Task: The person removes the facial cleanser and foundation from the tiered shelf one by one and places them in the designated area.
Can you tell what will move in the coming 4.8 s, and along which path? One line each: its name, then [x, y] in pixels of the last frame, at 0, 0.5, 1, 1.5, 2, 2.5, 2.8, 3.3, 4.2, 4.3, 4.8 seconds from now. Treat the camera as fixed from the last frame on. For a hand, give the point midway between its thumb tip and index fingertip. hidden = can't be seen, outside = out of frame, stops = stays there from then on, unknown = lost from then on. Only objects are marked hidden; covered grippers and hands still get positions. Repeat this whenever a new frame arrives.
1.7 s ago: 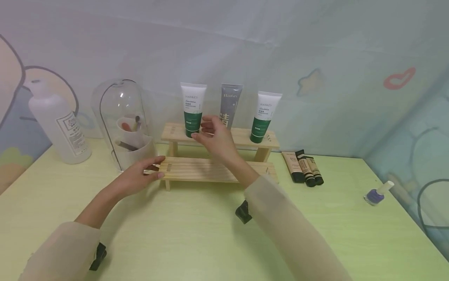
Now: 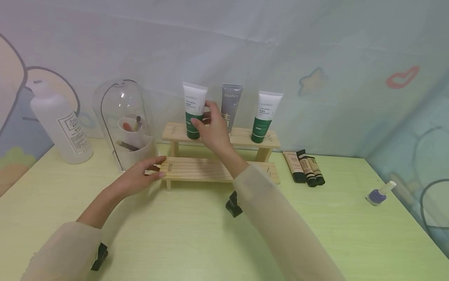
white and green cleanser tube: [194, 110] [193, 115] [201, 123] [214, 140] [236, 164] [258, 179] [268, 183] [287, 190] [307, 200] [307, 202] [306, 206]
right hand: [196, 113] [196, 119] [203, 125] [215, 138] [236, 159] [255, 174] [265, 178] [283, 182] [301, 190] [300, 191] [300, 194]

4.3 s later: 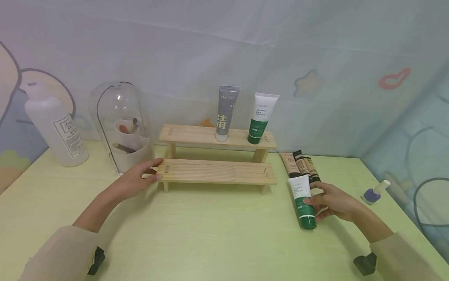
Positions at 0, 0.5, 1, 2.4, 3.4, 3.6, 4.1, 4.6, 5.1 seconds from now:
right hand: [297, 191] [297, 194] [300, 196] [288, 180] [249, 160] [243, 154] [232, 136] [226, 126] [222, 123]

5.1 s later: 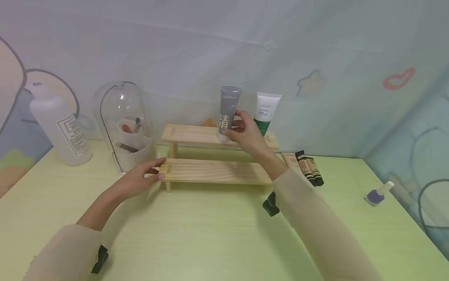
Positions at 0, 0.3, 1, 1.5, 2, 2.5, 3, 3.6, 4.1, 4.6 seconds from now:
gray cleanser tube with white cap: [227, 113] [227, 113] [231, 117] [236, 131] [247, 153] [261, 171] [275, 178] [287, 183] [304, 184] [324, 191]
right hand: [225, 123] [225, 122] [228, 125] [234, 138] [244, 157] [258, 174] [271, 180] [283, 181] [298, 182] [317, 189]

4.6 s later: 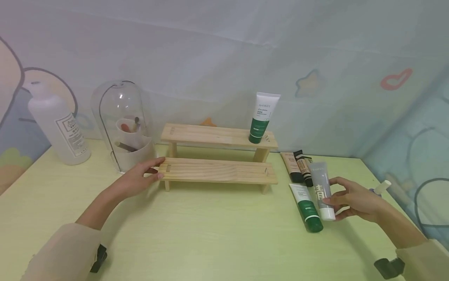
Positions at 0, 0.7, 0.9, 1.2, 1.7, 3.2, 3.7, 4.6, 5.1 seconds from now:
gray cleanser tube with white cap: [322, 190] [326, 207] stops
right hand: [315, 188] [319, 205] [319, 207] [316, 208] [316, 207] [323, 195] [313, 184] [285, 169] [276, 157]

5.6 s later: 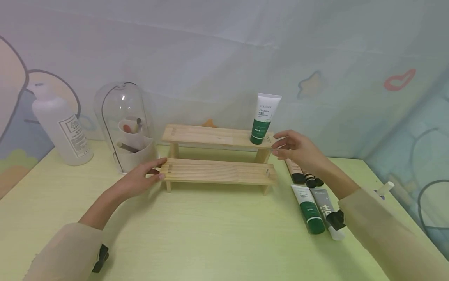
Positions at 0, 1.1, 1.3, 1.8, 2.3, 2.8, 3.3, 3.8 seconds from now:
white and green cleanser tube: [264, 119] [264, 118] [264, 118] [264, 118] [267, 121] [275, 126] [282, 132] hidden
right hand: [268, 145] [259, 129] [258, 127] [258, 126] [262, 128] [268, 132] [276, 137] unknown

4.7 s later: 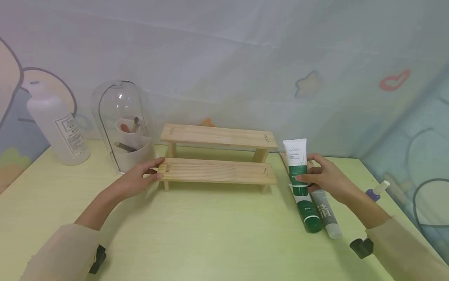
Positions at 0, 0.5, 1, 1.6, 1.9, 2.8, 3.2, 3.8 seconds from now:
white and green cleanser tube: [297, 166] [314, 180] [335, 194] [345, 208] [344, 210] stops
right hand: [292, 167] [308, 179] [327, 191] [336, 204] stops

